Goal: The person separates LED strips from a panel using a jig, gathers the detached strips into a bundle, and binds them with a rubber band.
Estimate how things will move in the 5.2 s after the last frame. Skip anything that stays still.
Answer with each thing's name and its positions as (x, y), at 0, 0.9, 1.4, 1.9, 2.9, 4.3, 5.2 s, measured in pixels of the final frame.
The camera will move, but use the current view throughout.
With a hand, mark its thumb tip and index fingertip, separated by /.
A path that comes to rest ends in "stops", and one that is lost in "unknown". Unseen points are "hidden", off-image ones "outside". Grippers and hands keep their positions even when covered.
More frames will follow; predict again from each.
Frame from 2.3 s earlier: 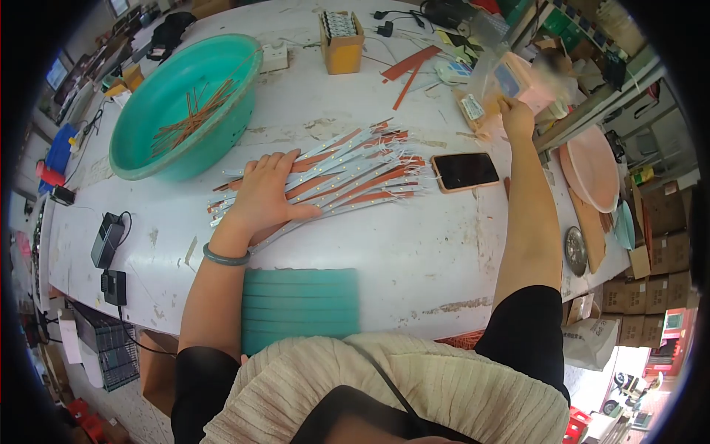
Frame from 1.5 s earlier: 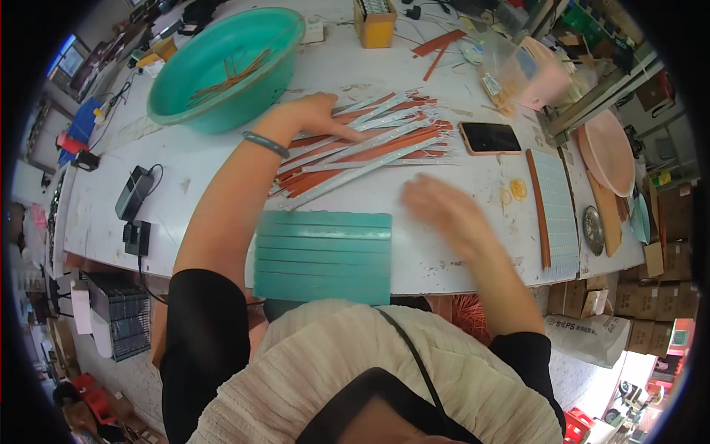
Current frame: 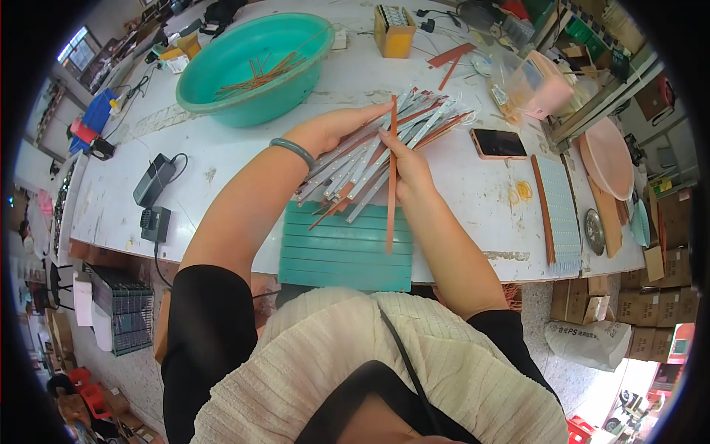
bundle of white and orange LED strips: (379, 150) (389, 155) (384, 160) (388, 136) (386, 53) (360, 65) (359, 95)
left hand: (396, 114)/(391, 135) (404, 138)/(387, 149) (404, 139)/(391, 150) (408, 118)/(404, 114) (393, 127)/(361, 53) (386, 96)/(354, 40) (358, 166)/(347, 88)
right hand: (384, 128)/(378, 133) (388, 143)/(386, 139) (390, 146)/(386, 142) (388, 131)/(390, 115) (356, 100)/(367, 63) (355, 57)/(366, 28) (339, 120)/(357, 63)

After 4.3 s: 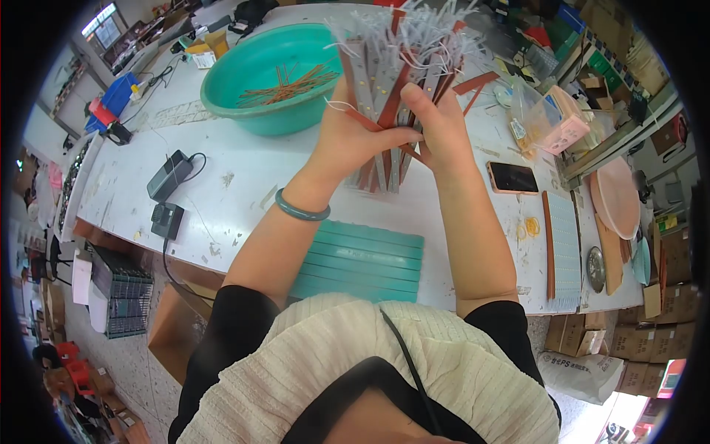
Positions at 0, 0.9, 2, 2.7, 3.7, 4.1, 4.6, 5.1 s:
bundle of white and orange LED strips: (394, 98) (388, 125) (315, 136) (316, 149) (326, 159) (314, 153) (326, 154) (342, 161)
left hand: (417, 134)/(391, 70) (380, 196)/(376, 115) (344, 166)/(351, 139) (315, 173)/(346, 152) (322, 177)/(350, 150) (325, 178)/(351, 141) (332, 181)/(350, 141) (339, 188)/(368, 148)
right hand: (392, 91)/(402, 58) (367, 150)/(390, 92) (334, 95)/(358, 76) (296, 151)/(318, 99) (347, 164)/(347, 133) (354, 196)/(355, 175) (365, 204)/(361, 177) (526, 234)/(529, 230)

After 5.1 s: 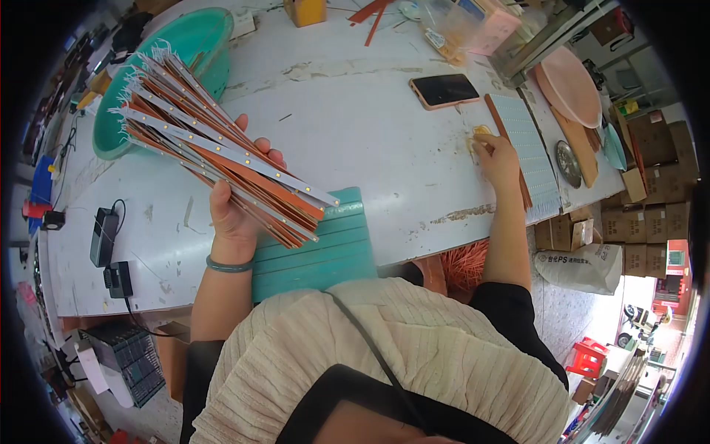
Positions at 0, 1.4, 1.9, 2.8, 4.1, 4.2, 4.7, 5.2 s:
bundle of white and orange LED strips: (220, 150) (200, 163) (202, 165) (194, 165) (187, 160) (191, 158) (195, 154) (179, 157)
yellow rubber band: (480, 135) hidden hidden (263, 135) hidden hidden hidden hidden
left hand: (219, 185)/(251, 119) (191, 186)/(224, 118) (191, 189)/(224, 120) (194, 192)/(228, 116) (210, 177)/(226, 135) (210, 172)/(226, 133) (209, 167)/(227, 130) (208, 163)/(219, 134)
right hand: (478, 145)/(481, 140) (312, 201)/(306, 192) (303, 203)/(293, 198) (265, 129)/(270, 117) (311, 130)/(317, 129) (318, 137)/(338, 147) (348, 217)/(326, 191) (331, 269)/(308, 214)

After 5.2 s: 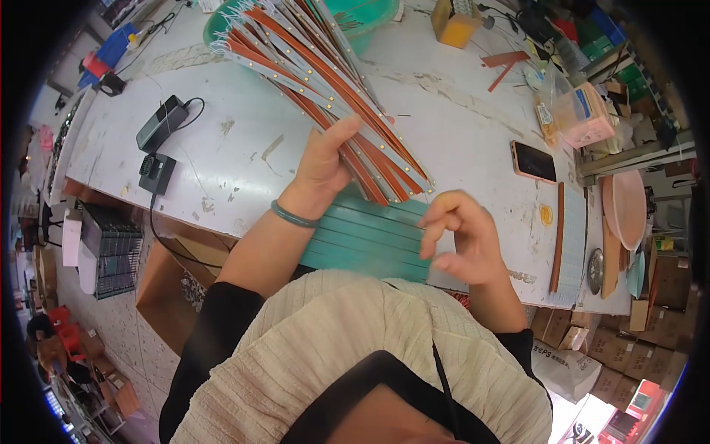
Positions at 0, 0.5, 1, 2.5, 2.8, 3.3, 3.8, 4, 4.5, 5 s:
bundle of white and orange LED strips: (322, 94) (298, 90) (310, 89) (406, 107) (430, 102) (364, 86) (387, 95) (455, 118) (477, 117) (404, 55)
yellow rubber band: hidden (380, 168) (368, 138) (427, 153) (436, 153) (399, 112) (414, 147) (434, 164) (448, 145) (387, 87)
green plastic basin: (302, 13) (302, 13) (302, 13) (302, 13) (302, 13) (302, 13) (302, 13) (302, 13) (302, 13) (277, 7)
left hand: (353, 118)/(369, 99) (337, 111)/(343, 69) (322, 77)/(346, 66) (421, 155)/(420, 125) (407, 119)/(391, 72) (382, 104)/(400, 73) (418, 151)/(421, 109) (448, 188)/(437, 122) (453, 170)/(445, 151) (304, 20)/(303, 30)
right hand: (426, 270)/(427, 215) (375, 260)/(369, 213) (341, 269)/(332, 212) (424, 196)/(406, 155) (445, 194)/(421, 144) (522, 144)/(470, 129) (474, 150)/(444, 132) (453, 163)/(454, 128) (489, 100)/(462, 98) (401, 35)/(397, 44)

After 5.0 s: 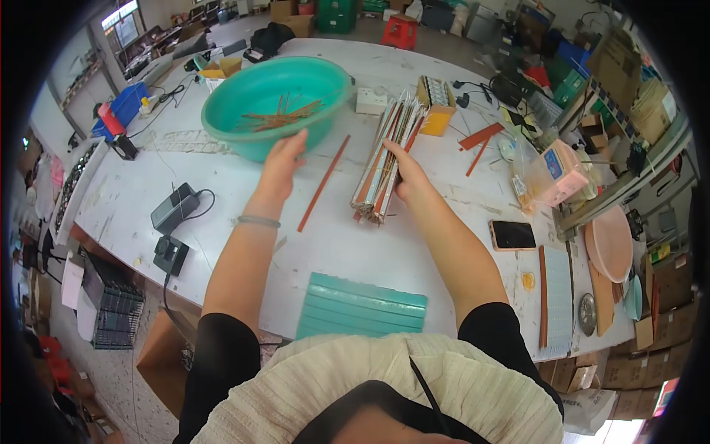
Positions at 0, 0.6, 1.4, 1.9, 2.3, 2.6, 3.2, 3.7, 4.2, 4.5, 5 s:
bundle of white and orange LED strips: (388, 155) (343, 159) (315, 158) (315, 158) (315, 158) (315, 158) (324, 150) (327, 158) stops
single LED strip: (324, 183) (267, 167) (372, 122) (367, 110) (357, 112) (335, 129) hidden hidden hidden hidden hidden
green plastic basin: (277, 108) (260, 100) stops
left hand: (302, 130)/(301, 136) (259, 178)/(258, 178) (313, 171)/(318, 161) (307, 168)/(310, 165) (311, 170)/(315, 163) (311, 158)/(314, 151) (330, 199)/(327, 170) (313, 189)/(317, 180) (313, 194)/(320, 185) (312, 194)/(319, 183) (453, 270)/(480, 260)
right hand: (385, 140)/(382, 145) (351, 144)/(350, 157) (361, 119)/(360, 118) (352, 111)/(354, 113) (343, 123)/(344, 120) (328, 139)/(328, 136) (344, 147)/(354, 119) (337, 331)/(278, 306) outside (397, 437)/(356, 415) (532, 393)/(541, 398)

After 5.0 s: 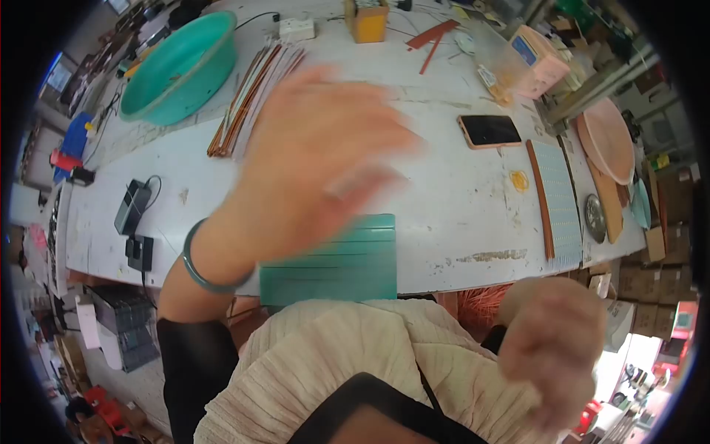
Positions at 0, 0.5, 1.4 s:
left hand: (377, 171)/(406, 146) (507, 395)/(531, 381) (274, 192)/(281, 191)
right hand: (528, 349)/(539, 365) (507, 202)/(515, 191) (550, 214)/(567, 209)

